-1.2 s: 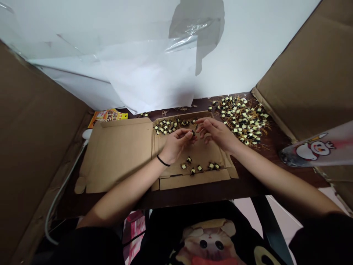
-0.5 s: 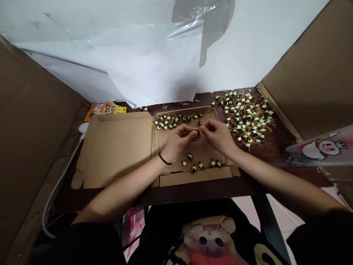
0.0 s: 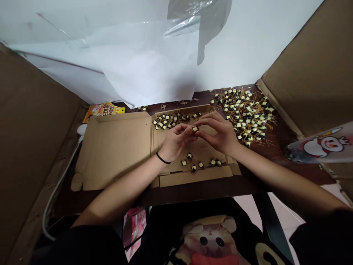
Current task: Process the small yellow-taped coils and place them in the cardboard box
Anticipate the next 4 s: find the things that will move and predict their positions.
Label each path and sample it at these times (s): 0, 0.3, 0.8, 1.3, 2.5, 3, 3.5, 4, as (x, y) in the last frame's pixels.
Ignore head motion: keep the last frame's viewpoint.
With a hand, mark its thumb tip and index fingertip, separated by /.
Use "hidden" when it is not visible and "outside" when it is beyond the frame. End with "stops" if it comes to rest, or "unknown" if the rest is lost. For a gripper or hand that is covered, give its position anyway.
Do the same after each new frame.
right hand: (195, 132)/(194, 128) (196, 131)/(195, 127) (197, 131)/(195, 128) (196, 132)/(195, 126) (201, 126)/(201, 128) (196, 133)/(196, 128) stops

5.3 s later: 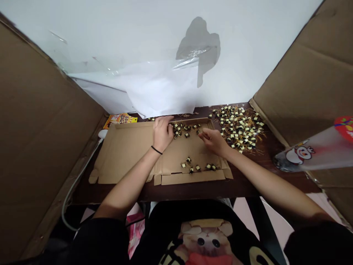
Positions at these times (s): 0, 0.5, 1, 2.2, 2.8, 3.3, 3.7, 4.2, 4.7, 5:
small yellow-taped coil: (189, 160) (189, 160) (190, 161) (194, 140) stops
left hand: (170, 125)/(175, 119) (169, 127)/(175, 128) (186, 138)/(190, 147) (196, 141)/(192, 136) (192, 138)/(188, 137) (194, 139)/(188, 139) (193, 139)/(188, 139) (193, 138)/(190, 136) stops
right hand: (197, 134)/(208, 139) (194, 135)/(204, 143) (192, 162)/(185, 161) (193, 141)/(192, 139) (197, 135)/(203, 137) (197, 137)/(193, 130) (198, 137)/(197, 139) (200, 136)/(199, 139) stops

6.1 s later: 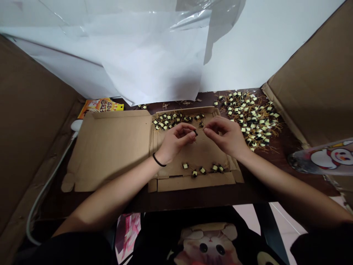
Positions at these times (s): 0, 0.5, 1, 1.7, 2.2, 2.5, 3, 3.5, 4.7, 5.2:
left hand: (197, 134)/(195, 130) (200, 135)/(199, 136) (199, 134)/(196, 137) (197, 130)/(192, 133) (199, 137)/(195, 130) (199, 136)/(193, 126) (198, 135)/(191, 125) (199, 136)/(195, 123) (199, 135)/(194, 129) (197, 133)/(192, 131)
right hand: (205, 130)/(206, 133) (201, 133)/(203, 138) (199, 136)/(201, 141) (200, 134)/(202, 137) (203, 132)/(204, 134) (206, 130)/(207, 133) (207, 130)/(206, 133) (203, 129)/(201, 131) (199, 132)/(202, 135) (198, 132)/(202, 135)

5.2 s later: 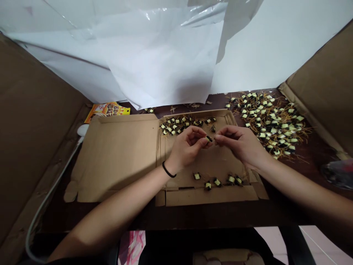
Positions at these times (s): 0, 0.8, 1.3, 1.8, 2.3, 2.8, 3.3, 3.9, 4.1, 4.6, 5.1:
left hand: (212, 140)/(204, 137) (212, 140)/(204, 136) (210, 140)/(203, 138) (206, 136)/(198, 134) (206, 136)/(197, 133) (209, 139)/(200, 134) (209, 141)/(201, 135) (210, 141)/(203, 136) stops
right hand: (212, 138)/(216, 141) (212, 139)/(214, 140) (210, 138)/(215, 143) (212, 143)/(210, 147) (214, 137)/(212, 143) (210, 140)/(211, 143) (213, 137)/(212, 138) (212, 138)/(215, 143) stops

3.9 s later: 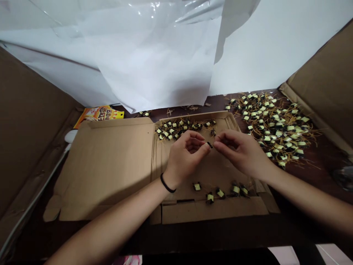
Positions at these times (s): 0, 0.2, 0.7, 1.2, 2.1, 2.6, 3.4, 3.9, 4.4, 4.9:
left hand: (211, 147)/(203, 141) (212, 147)/(204, 142) (211, 146)/(203, 141) (211, 147)/(204, 142) (212, 148)/(202, 141) (212, 147)/(201, 142) (208, 141)/(194, 140) (210, 141)/(193, 138) (216, 148)/(204, 140) (217, 148)/(204, 140)
right hand: (213, 143)/(216, 148) (213, 142)/(217, 149) (213, 142)/(217, 150) (212, 143)/(215, 148) (215, 143)/(216, 148) (216, 141)/(215, 145) (215, 143)/(212, 148) (215, 143)/(212, 148) (225, 147)/(214, 150) (224, 150)/(214, 155)

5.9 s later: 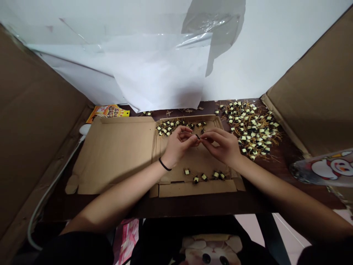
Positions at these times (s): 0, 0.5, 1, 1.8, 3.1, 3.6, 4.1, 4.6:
left hand: (200, 137)/(190, 133) (201, 137)/(187, 135) (204, 139)/(190, 137) (201, 143)/(191, 141) (197, 135)/(183, 135) (198, 134)/(182, 135) (199, 138)/(192, 136) (199, 139)/(194, 137)
right hand: (202, 139)/(201, 140) (204, 140)/(200, 142) (203, 140)/(205, 143) (204, 140)/(204, 143) (201, 141)/(199, 143) (199, 143)/(197, 146) (204, 143)/(199, 142) (203, 144)/(197, 142)

